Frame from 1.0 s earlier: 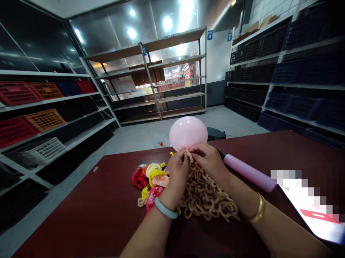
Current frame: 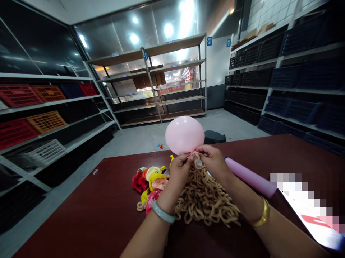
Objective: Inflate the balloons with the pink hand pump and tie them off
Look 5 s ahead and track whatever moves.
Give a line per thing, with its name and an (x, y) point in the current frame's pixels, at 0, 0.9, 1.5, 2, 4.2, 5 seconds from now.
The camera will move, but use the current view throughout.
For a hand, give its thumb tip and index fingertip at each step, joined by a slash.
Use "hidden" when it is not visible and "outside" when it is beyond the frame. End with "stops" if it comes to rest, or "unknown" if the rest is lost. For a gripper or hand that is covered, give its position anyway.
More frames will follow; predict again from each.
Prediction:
pink balloon: (184, 135) (184, 131) (186, 132) (187, 133) (181, 135) (175, 134)
left hand: (194, 156)/(197, 159) (191, 157)/(194, 153) (192, 156)/(195, 156) (194, 157)/(196, 155) (201, 160)/(202, 166) (174, 151)/(173, 149)
right hand: (196, 153)/(195, 154) (195, 154)/(194, 154) (195, 155)/(193, 155) (195, 154)/(196, 156) (199, 146)/(199, 151) (186, 137)/(185, 138)

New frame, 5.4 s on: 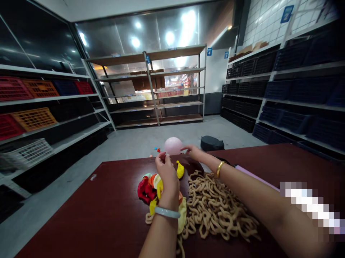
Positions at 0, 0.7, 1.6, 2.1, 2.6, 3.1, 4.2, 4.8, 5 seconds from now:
yellow balloon: (180, 171) (188, 150) (180, 161) (166, 161) (173, 159) (180, 157) (181, 154) (179, 158) (177, 160)
pink hand pump: (250, 176) hidden (244, 173) (215, 173) (215, 172) (217, 172) (220, 171) (216, 174) (215, 176)
left hand: (168, 155)/(166, 153) (185, 153)/(197, 165) (186, 156)/(191, 159) (169, 155)/(173, 154) (179, 154)/(181, 155) (180, 155)/(184, 154) (184, 154)/(186, 152) (186, 153)/(188, 155) (184, 156)/(184, 158)
right hand: (184, 153)/(182, 150) (189, 152)/(190, 151) (238, 178)/(242, 165) (211, 177)/(209, 161) (212, 177)/(210, 163) (213, 177)/(211, 163) (216, 175)/(212, 160) (213, 178)/(211, 163) (212, 181)/(210, 166)

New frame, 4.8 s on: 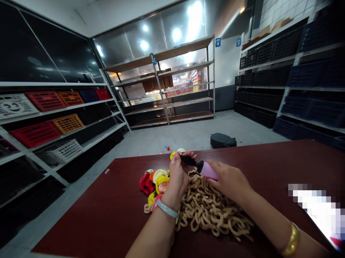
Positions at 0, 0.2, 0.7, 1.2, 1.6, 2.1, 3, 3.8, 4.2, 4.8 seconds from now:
yellow balloon: (173, 156) (172, 158) (141, 150) (158, 152) (154, 170) (160, 165) (165, 172) (162, 168) (164, 172) (158, 169)
pink hand pump: (211, 172) (209, 174) (211, 176) (213, 172) (207, 175) (212, 171) (215, 170) (222, 167) (214, 170) (212, 173)
left hand: (179, 152)/(182, 154) (179, 154)/(179, 156) (155, 149)/(159, 152) (175, 152)/(177, 155) (173, 154)/(177, 159) (179, 152)/(183, 153) (188, 154)/(194, 154) (190, 157)/(197, 153) (188, 155)/(189, 146) (171, 150)/(175, 165)
right hand: (207, 176)/(207, 161) (206, 179)/(205, 164) (208, 180)/(206, 165) (209, 177)/(208, 161) (203, 181)/(202, 166) (209, 176)/(206, 161) (212, 176)/(209, 160) (218, 171)/(214, 157) (210, 175)/(207, 160) (209, 178)/(206, 162)

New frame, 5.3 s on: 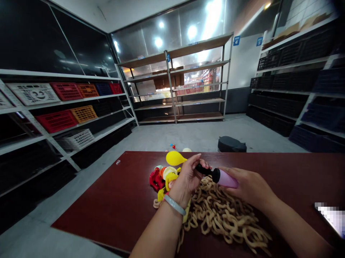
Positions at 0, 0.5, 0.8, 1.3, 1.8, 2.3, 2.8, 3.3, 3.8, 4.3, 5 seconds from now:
yellow balloon: (174, 158) (166, 158) (158, 158) (178, 164) (179, 150) (182, 154) (181, 161) (175, 152) (163, 155) (152, 146) (146, 149)
pink hand pump: (227, 179) (232, 173) (231, 175) (224, 177) (231, 188) (235, 191) (228, 189) (238, 198) (218, 171) (237, 168) (230, 170)
left hand: (199, 154)/(201, 164) (181, 145)/(182, 163) (174, 144)/(178, 152) (197, 151)/(199, 151) (186, 145)/(195, 144) (191, 143)/(197, 156) (194, 149)/(194, 162) (195, 151)/(192, 163) (185, 146)/(190, 158) (170, 137)/(175, 150) (168, 140)/(172, 152)
right hand: (224, 185)/(219, 168) (229, 178)/(225, 162) (229, 181)/(223, 162) (221, 184)/(215, 165) (219, 179)/(210, 171) (223, 181)/(213, 176) (226, 196)/(219, 169) (238, 205)/(227, 177) (213, 172)/(214, 167) (226, 169)/(227, 162) (220, 172)/(220, 162)

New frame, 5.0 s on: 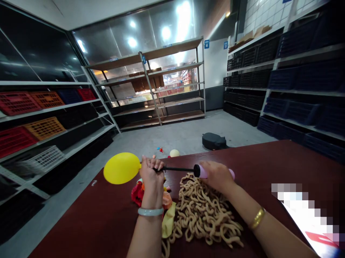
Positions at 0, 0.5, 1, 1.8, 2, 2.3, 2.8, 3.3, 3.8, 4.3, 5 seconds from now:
yellow balloon: (122, 168) (147, 171) (125, 168) (146, 169) (127, 171) (126, 173) (146, 173) (116, 174) (144, 172) (115, 171) (134, 166)
pink hand pump: (209, 172) (208, 175) (212, 170) (206, 175) (211, 170) (216, 169) (209, 176) (218, 169) (211, 176) (218, 168) (211, 172)
left hand: (146, 154)/(151, 166) (167, 158)/(173, 170) (149, 154)/(154, 166) (169, 158)/(175, 169) (150, 155)/(155, 167) (149, 156)/(155, 168) (172, 159)/(177, 171) (145, 157)/(151, 168) (173, 160)/(179, 171) (147, 156)/(151, 167) (162, 156)/(168, 167)
right hand: (201, 175)/(200, 166) (201, 177)/(200, 169) (203, 174)/(202, 164) (199, 177)/(199, 169) (204, 174)/(203, 165) (206, 173)/(206, 163) (200, 179)/(199, 169) (206, 173)/(207, 162) (201, 178)/(200, 168) (207, 172)/(207, 160) (204, 175)/(203, 165)

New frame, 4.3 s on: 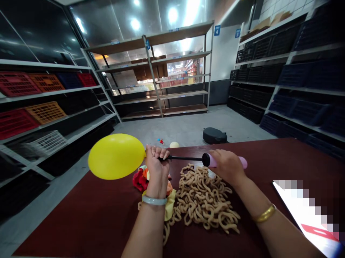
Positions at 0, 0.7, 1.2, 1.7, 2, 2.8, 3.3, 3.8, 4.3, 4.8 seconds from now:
yellow balloon: (116, 156) (135, 153) (132, 157) (143, 150) (103, 157) (136, 152) (120, 164) (135, 166) (108, 162) (142, 156)
pink hand pump: (219, 161) (212, 164) (216, 163) (209, 166) (218, 160) (212, 165) (218, 161) (210, 167) (218, 159) (212, 164)
left hand: (148, 144)/(153, 155) (164, 145)/(169, 156) (160, 146)/(167, 157) (171, 146)/(176, 158) (143, 144)/(150, 156) (165, 147)/(172, 158) (152, 147)/(160, 157) (172, 152)/(181, 163) (145, 145)/(153, 156) (173, 149)/(179, 160)
right hand: (208, 164)/(209, 153) (204, 167)/(204, 157) (204, 166)/(206, 155) (202, 168)/(202, 158) (208, 164)/(208, 154) (203, 168)/(203, 158) (207, 165)/(208, 154) (200, 171)/(200, 159) (208, 162)/(209, 152) (203, 167)/(203, 156)

